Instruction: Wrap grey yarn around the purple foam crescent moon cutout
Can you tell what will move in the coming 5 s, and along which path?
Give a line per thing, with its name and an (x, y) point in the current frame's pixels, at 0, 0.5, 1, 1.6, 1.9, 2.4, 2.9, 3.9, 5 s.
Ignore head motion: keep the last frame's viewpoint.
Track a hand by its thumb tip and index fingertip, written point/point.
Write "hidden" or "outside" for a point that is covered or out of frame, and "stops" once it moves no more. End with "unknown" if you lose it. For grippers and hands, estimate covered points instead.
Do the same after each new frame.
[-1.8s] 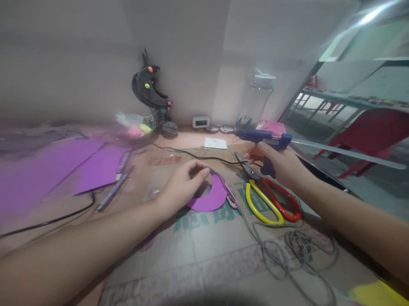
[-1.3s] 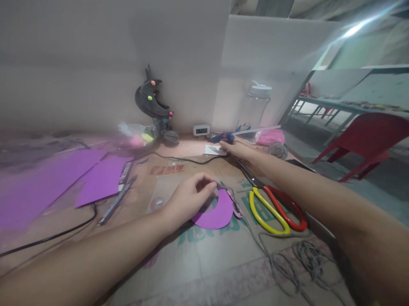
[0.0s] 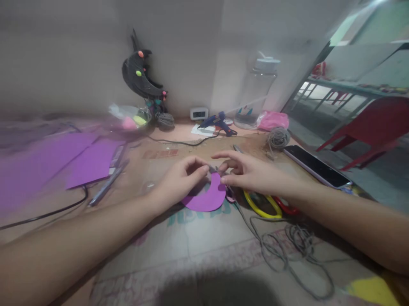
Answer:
purple foam crescent moon: (212, 196) (212, 195) (213, 199) (222, 212) (226, 216) (217, 178) (226, 168) (222, 150) (228, 157)
grey yarn: (288, 245) (287, 236) (291, 237) stops
left hand: (210, 168)/(209, 171) (209, 166)/(206, 170) (210, 170)/(207, 174) (215, 179)/(215, 181) (216, 181)/(216, 185) (200, 159)/(199, 158) (205, 160)/(205, 178) (204, 155)/(206, 163) (207, 159)/(209, 165)
right hand: (219, 183)/(210, 161) (225, 168)/(223, 164) (224, 162)/(226, 166) (225, 164)/(228, 168) (225, 166)/(228, 169) (223, 173)/(227, 173) (229, 169)/(231, 175) (229, 152)/(230, 144) (238, 170)/(238, 175)

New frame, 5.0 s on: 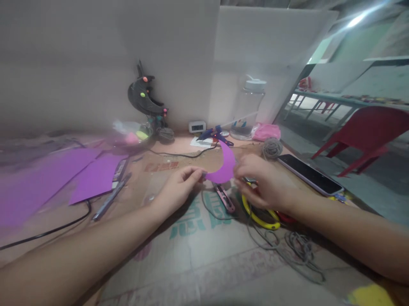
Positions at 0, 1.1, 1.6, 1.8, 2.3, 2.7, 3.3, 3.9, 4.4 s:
blue hot glue gun: (213, 134) (214, 131) (253, 132) (256, 166) (242, 182) stops
purple foam crescent moon: (226, 167) (232, 183) (220, 165) (217, 167) (222, 164) stops
left hand: (206, 170)/(208, 175) (210, 178)/(214, 183) (201, 166)/(201, 173) (200, 166)/(197, 174) (200, 167)/(196, 177) stops
right hand: (235, 180)/(235, 184) (215, 140)/(217, 138) (241, 146)/(238, 145) (241, 177)/(241, 177) (230, 190)/(234, 187) (230, 191)/(237, 190) (231, 190)/(238, 192) (230, 189)/(236, 189) (230, 188)/(240, 189)

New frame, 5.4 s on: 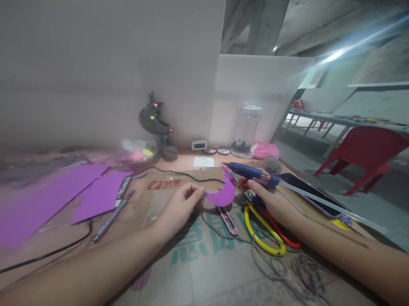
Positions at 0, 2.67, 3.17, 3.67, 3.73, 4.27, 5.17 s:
blue hot glue gun: (253, 174) (214, 155) stops
purple foam crescent moon: (225, 193) (238, 213) (239, 212) (218, 180) (219, 180) (219, 185) (224, 198)
grey yarn: (299, 274) (299, 274) (299, 274) (299, 274) (299, 274) (284, 271) (306, 261)
left hand: (206, 187)/(200, 199) (213, 200)/(208, 208) (214, 200)/(210, 207) (195, 180)/(194, 189) (195, 180)/(194, 189) (199, 183)/(196, 193) (205, 188)/(202, 197)

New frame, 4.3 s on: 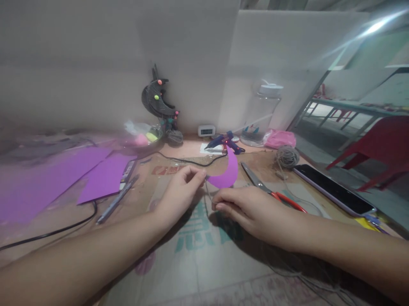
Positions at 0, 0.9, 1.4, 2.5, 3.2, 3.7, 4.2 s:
purple foam crescent moon: (229, 174) (234, 188) (246, 199) (248, 198) (250, 197) stops
grey yarn: (297, 268) (323, 260) (326, 254) (314, 252) (317, 251) stops
left hand: (207, 171)/(203, 181) (213, 176)/(210, 186) (219, 183)/(215, 193) (217, 177)/(210, 189) (219, 181)/(211, 192) stops
right hand: (218, 207)/(218, 216) (241, 176)/(243, 182) (238, 160)/(240, 165) (220, 185)/(217, 184) (218, 183)/(222, 186) stops

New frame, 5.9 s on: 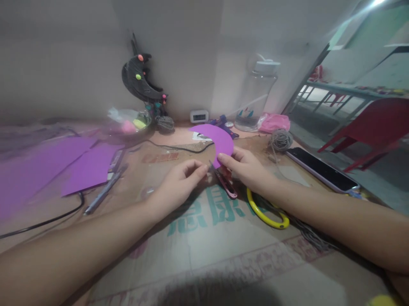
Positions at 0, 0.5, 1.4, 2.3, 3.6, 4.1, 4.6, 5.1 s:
purple foam crescent moon: (222, 140) (224, 140) (222, 143) (210, 137) (222, 143) (220, 139) (216, 142) (223, 142)
right hand: (216, 154)/(224, 165) (215, 160)/(223, 168) (212, 168)/(221, 174) (215, 162)/(211, 166) (209, 168)/(221, 177) (212, 163)/(219, 173) (210, 166)/(218, 172) (214, 174)/(217, 175)

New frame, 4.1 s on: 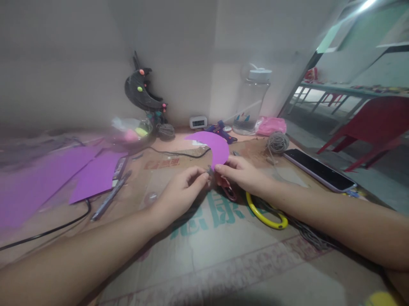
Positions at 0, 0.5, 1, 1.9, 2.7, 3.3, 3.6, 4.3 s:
purple foam crescent moon: (217, 144) (214, 147) (221, 147) (215, 146) (216, 146) (215, 146) (215, 146) (204, 143)
left hand: (209, 175)/(208, 185) (209, 177)/(209, 187) (208, 173)/(209, 182) (209, 177)/(208, 186) (209, 177)/(209, 186) (209, 175)/(208, 185) (208, 176)/(207, 186) (203, 166)/(202, 177)
right hand: (211, 168)/(218, 177) (209, 171)/(217, 176) (213, 178)/(216, 179) (209, 170)/(216, 174) (211, 175)/(218, 177) (214, 173)/(215, 175) (211, 175)/(216, 176) (217, 169)/(223, 175)

